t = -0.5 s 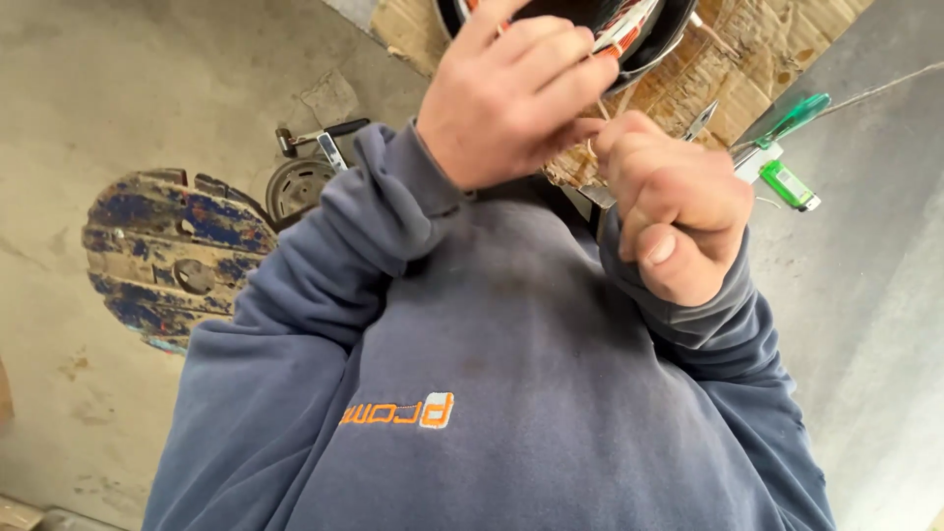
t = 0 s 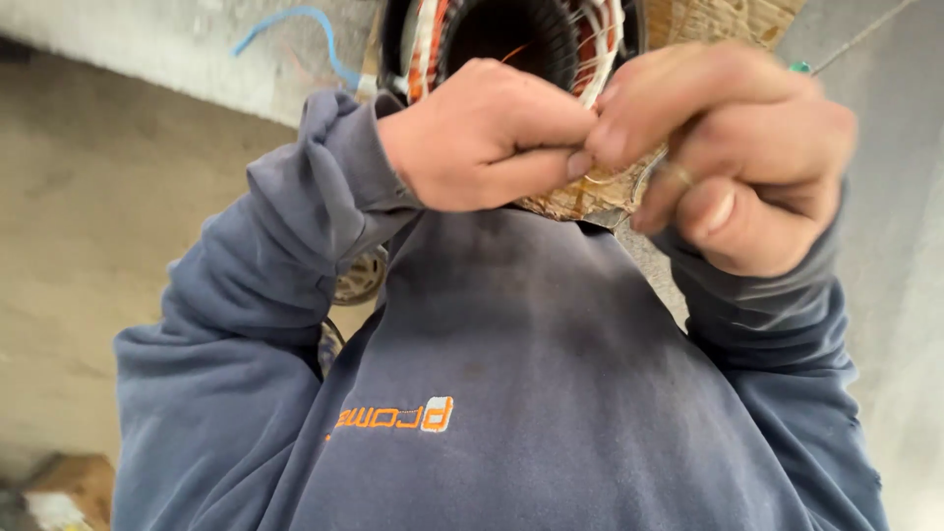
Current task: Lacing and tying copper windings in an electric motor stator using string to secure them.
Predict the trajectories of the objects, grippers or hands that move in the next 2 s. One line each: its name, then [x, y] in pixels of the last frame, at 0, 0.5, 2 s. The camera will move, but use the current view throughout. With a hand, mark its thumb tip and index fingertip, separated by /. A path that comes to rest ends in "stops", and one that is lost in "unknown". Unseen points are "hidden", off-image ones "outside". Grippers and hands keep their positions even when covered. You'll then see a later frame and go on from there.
thin beige lacing string: [602, 174] [625, 152] [576, 169]
left hand: [572, 169]/[586, 154] [569, 204]/[535, 190] [546, 200]/[493, 195]
right hand: [724, 207]/[663, 210] [674, 101]/[706, 24] [514, 148]/outside

